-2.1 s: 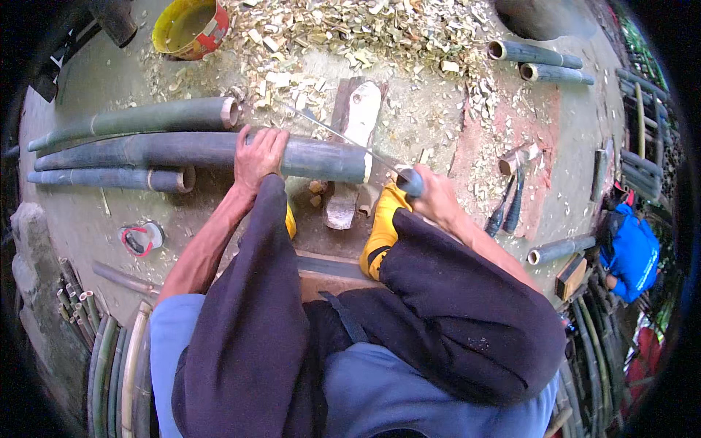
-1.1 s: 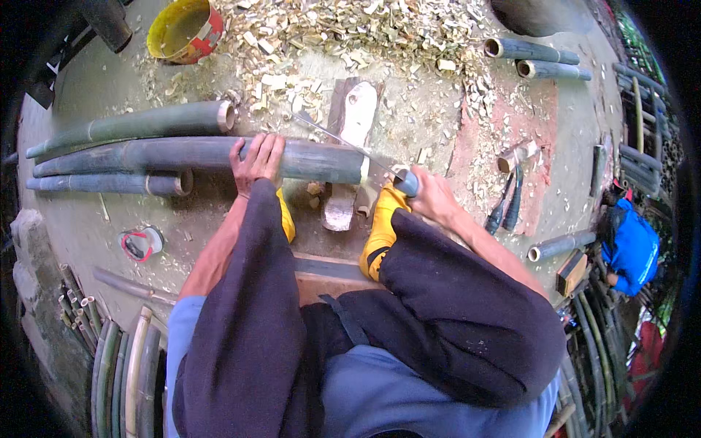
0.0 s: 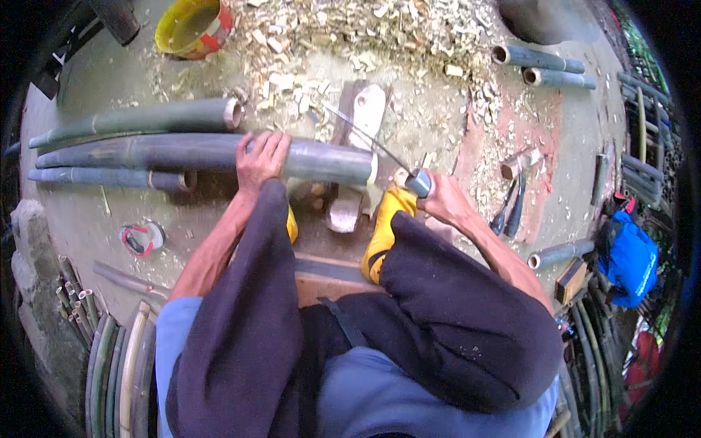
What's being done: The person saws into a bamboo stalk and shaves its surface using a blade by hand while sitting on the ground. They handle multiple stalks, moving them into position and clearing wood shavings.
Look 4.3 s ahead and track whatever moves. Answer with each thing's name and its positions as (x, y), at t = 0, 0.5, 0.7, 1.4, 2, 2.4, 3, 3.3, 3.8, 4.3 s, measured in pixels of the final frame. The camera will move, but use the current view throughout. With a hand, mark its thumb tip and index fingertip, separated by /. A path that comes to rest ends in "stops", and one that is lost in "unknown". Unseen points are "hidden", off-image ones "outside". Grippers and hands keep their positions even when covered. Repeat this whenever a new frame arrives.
thick dark bamboo pole: (206, 151) (105, 188) (70, 192) (70, 192) (72, 187) (178, 174) (456, 197) (524, 237) (182, 158) (209, 151)
machete with blue handle collar: (381, 147) (422, 130) (435, 117) (434, 140) (449, 144) (491, 163) (486, 157) stops
short brown bamboo piece: (521, 162) (521, 162) (521, 162) (521, 162) (521, 162) (521, 162) (531, 156) (533, 120) (163, 272) hidden
left hand: (282, 151)/(286, 135) (251, 152)/(258, 140) (143, 174)/(127, 164) (172, 164)/(157, 182) (121, 184)/(123, 159) (210, 201)/(215, 166) (383, 203)/(410, 168) (341, 134)/(334, 99) (193, 261)/(172, 258) (201, 298)/(180, 294)
right hand: (420, 200)/(418, 182) (429, 198)/(439, 184) (426, 198)/(439, 184) (418, 213)/(433, 202) (405, 188)/(417, 181) (455, 189)/(473, 188) (499, 151)/(510, 149) (497, 133)/(510, 121) (427, 180)/(426, 152) (410, 179)/(416, 146)

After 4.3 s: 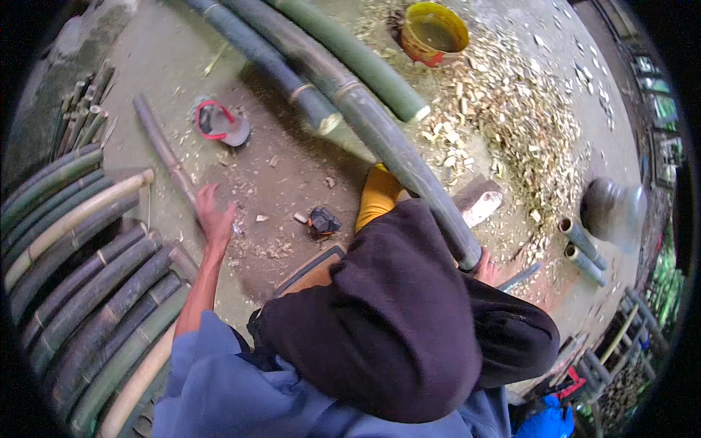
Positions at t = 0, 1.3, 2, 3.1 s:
thick dark bamboo pole: (367, 115) (585, 265) (546, 251) (544, 251)
machete with blue handle collar: (519, 277) (519, 277) (509, 298) (524, 297)
worn wooden chopping block: (475, 206) (500, 198) stops
left hand: (229, 207)/(215, 185) (457, 195)/(490, 178) (417, 152)/(437, 138) (416, 153)/(440, 138)
right hand: (464, 264)/(485, 247) (441, 232)/(466, 231) (485, 299)/(503, 300) (501, 292)/(493, 291)

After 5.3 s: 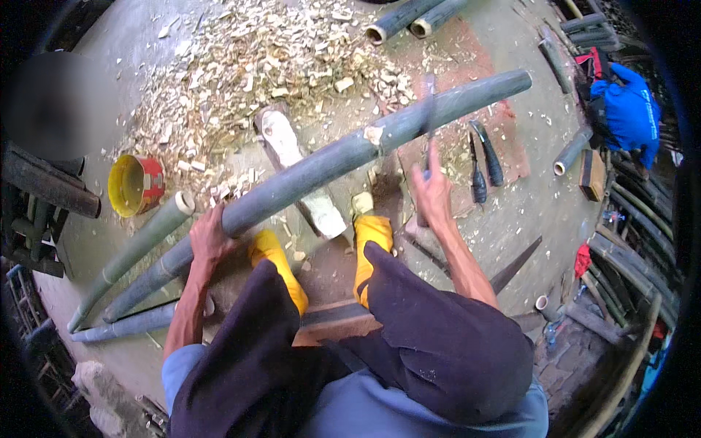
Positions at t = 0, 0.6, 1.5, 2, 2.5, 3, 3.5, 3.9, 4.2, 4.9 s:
thick dark bamboo pole: (301, 177) (300, 179) (270, 201) (268, 197) (277, 194) (271, 196) (269, 198) stops
machete with blue handle collar: (428, 134) (412, 148) (345, 171) (369, 162) (401, 127) (365, 171) (351, 168) (389, 126) (391, 134) (400, 137)
right hand: (397, 183)/(413, 146) (400, 183)/(417, 150) (382, 200)/(381, 162) (375, 205)/(378, 165) (383, 191)/(388, 155) (381, 203)/(377, 171) (386, 197)/(387, 160) (399, 190)/(401, 157) (403, 183)/(405, 148) (399, 186)/(405, 152)

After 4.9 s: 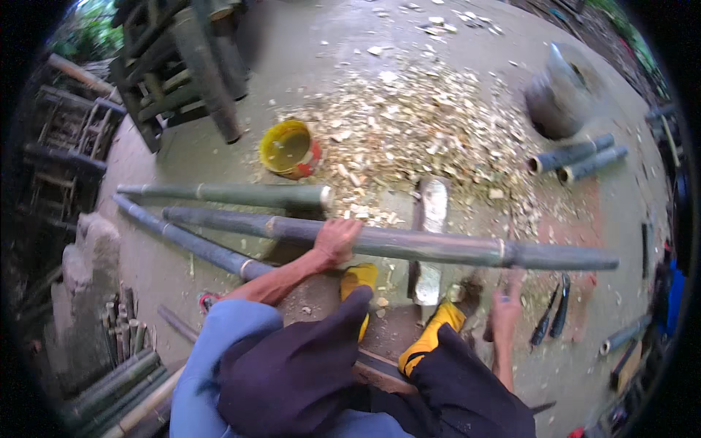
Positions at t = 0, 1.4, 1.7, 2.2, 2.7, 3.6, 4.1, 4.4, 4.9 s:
thick dark bamboo pole: (386, 243) (419, 247) stops
machete with blue handle collar: (512, 257) (504, 261) (495, 262) (533, 269) (491, 257) (499, 257) (525, 267) (518, 269) (541, 272)
right hand: (490, 295)/(509, 270) (482, 295)/(503, 271) (480, 298)/(497, 279) (486, 296)/(507, 273) (469, 309)/(483, 281) (471, 304)/(489, 277) (512, 300)/(521, 289) (513, 288)/(506, 291) (512, 284)/(504, 288)

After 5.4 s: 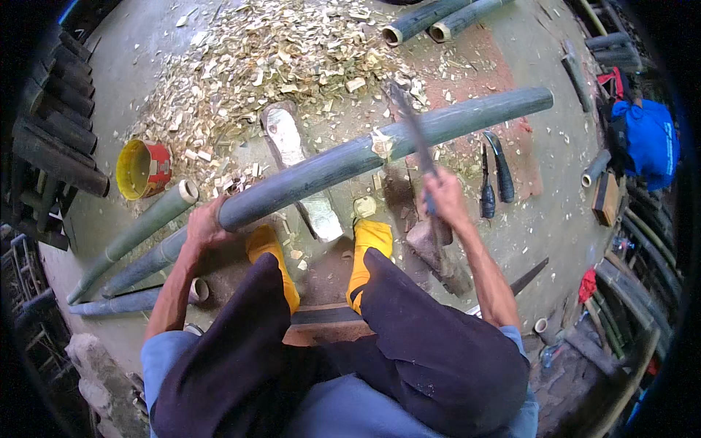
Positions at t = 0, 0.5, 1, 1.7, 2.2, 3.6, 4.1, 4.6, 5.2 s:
thick dark bamboo pole: (303, 180) (303, 180) (300, 183) (295, 185) (296, 187) (290, 189) (329, 167) stops
machete with blue handle collar: (421, 148) (393, 155) (383, 156) (371, 158) (383, 160) (389, 162) (396, 158) (392, 156) (331, 167)
left hand: (232, 235)/(226, 201) (228, 234)/(225, 205) (223, 239)/(220, 210) (223, 240)/(219, 210) (221, 243)/(218, 209) (215, 245)/(213, 214) (277, 211)/(271, 167) (217, 254)/(209, 220) (220, 256)/(208, 223)
right hand: (423, 178)/(419, 185) (415, 176)/(412, 186) (403, 179)/(401, 192) (381, 190)/(381, 199) (390, 180)/(386, 192) (371, 200)/(367, 210) (386, 206)/(391, 206) (389, 230)/(403, 185) (351, 218)/(353, 185)

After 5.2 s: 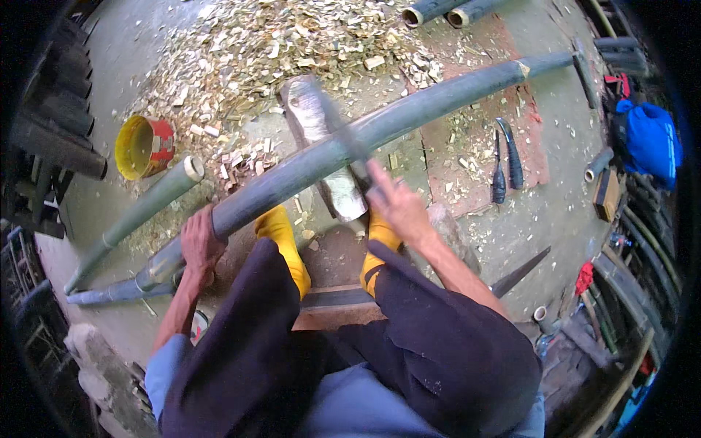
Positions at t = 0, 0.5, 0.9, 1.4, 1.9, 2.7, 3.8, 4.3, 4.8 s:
thick dark bamboo pole: (340, 148) (317, 167) (330, 159) (341, 163) (337, 159) (349, 150) (345, 149) (345, 147) (355, 146)
machete with blue handle collar: (350, 145) (345, 161) (396, 139) (327, 190) (386, 134) (407, 128) (311, 187) (327, 176) (381, 127)
left hand: (226, 236)/(215, 200) (259, 224)/(245, 198) (259, 210)/(252, 184) (237, 250)/(225, 220) (243, 245)/(229, 217) (242, 250)/(234, 211) (247, 256)/(238, 217) (248, 255)/(239, 218) (254, 250)/(246, 215)
right hand: (369, 198)/(373, 165) (382, 204)/(382, 173) (398, 195)/(400, 163) (374, 221)/(374, 186) (387, 192)/(398, 159) (391, 191)/(399, 161) (357, 243)/(354, 206) (366, 227)/(364, 192) (381, 193)/(395, 160)

